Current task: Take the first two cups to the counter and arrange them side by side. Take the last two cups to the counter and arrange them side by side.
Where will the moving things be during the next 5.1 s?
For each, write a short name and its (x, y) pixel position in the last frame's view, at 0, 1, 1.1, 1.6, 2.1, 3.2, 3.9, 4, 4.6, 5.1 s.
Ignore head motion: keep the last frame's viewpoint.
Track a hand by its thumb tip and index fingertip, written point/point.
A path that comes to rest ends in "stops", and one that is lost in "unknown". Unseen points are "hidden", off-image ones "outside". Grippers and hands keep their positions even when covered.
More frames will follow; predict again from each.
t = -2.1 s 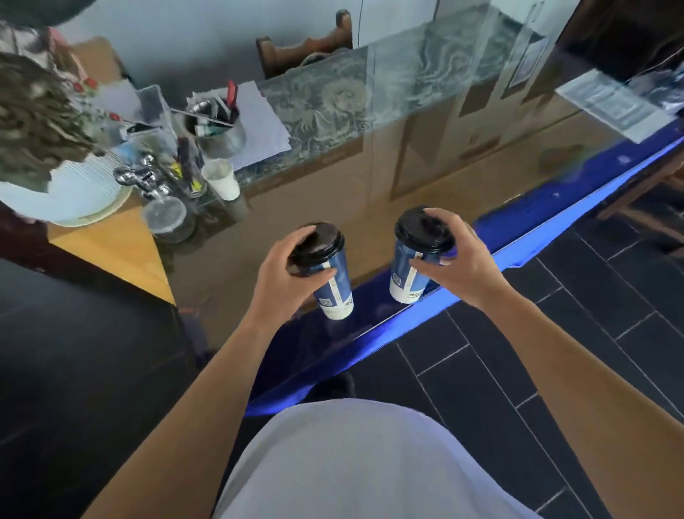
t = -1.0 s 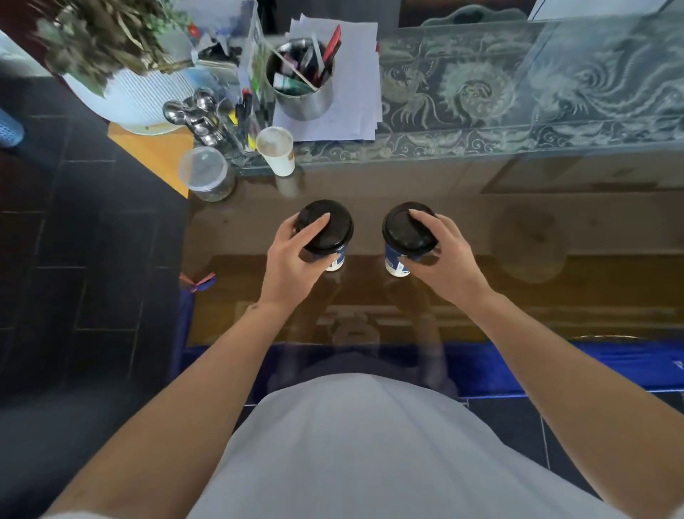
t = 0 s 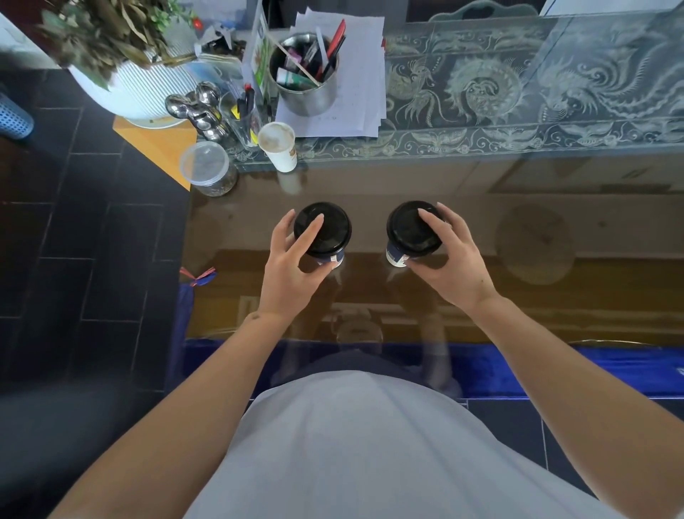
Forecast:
blue paper cup with black lid: (324, 233) (310, 269) stops
blue paper cup with black lid: (411, 233) (379, 283) stops
left hand: (331, 264)/(319, 220) outside outside outside outside outside outside outside outside outside
right hand: (409, 263)/(422, 214) (50, 440)/(1, 408) outside outside outside outside outside outside outside outside

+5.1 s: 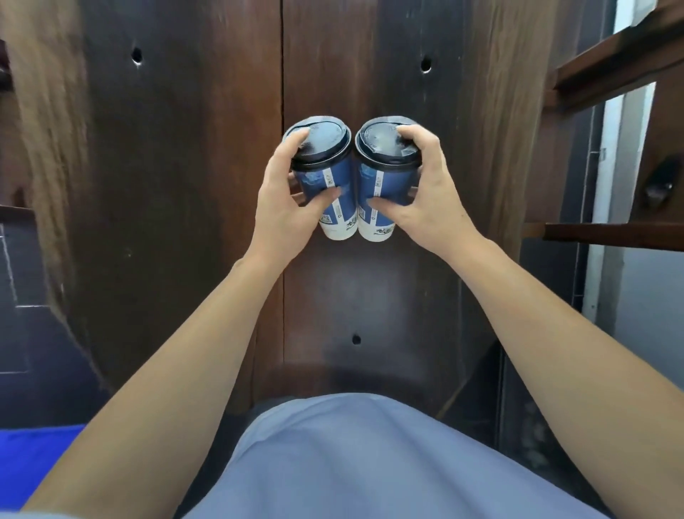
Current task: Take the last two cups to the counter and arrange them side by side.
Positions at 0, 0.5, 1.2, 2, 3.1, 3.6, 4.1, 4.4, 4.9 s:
blue paper cup with black lid: (325, 178) (361, 306) outside outside outside outside outside outside outside
blue paper cup with black lid: (384, 178) (443, 295) outside outside outside outside outside outside outside
left hand: (335, 192)/(305, 136) (374, 326)/(363, 264) outside outside outside outside outside outside outside
right hand: (374, 204)/(397, 135) (449, 325)/(479, 250) outside outside outside outside outside outside outside

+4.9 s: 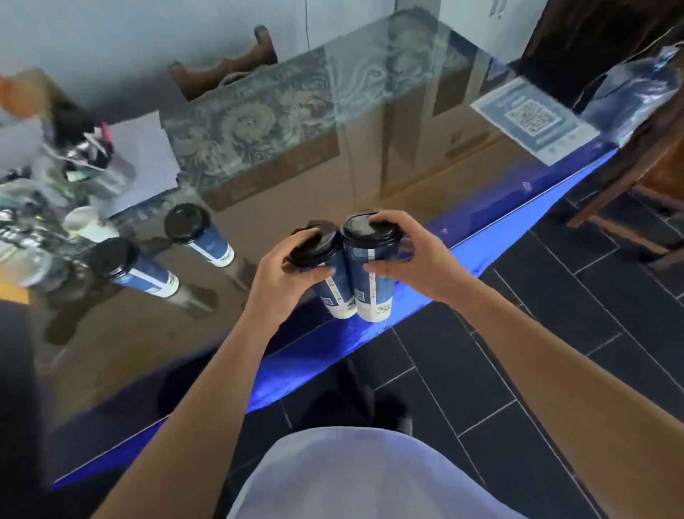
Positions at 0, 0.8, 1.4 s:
blue paper cup with black lid: (326, 271) (264, 203) (258, 187)
blue paper cup with black lid: (372, 265) (299, 181) (301, 163)
left hand: (331, 273)/(320, 235) (274, 207)/(255, 182) (272, 201)/(255, 180)
right hand: (366, 267)/(370, 223) (304, 193)/(285, 159) (308, 184)/(295, 152)

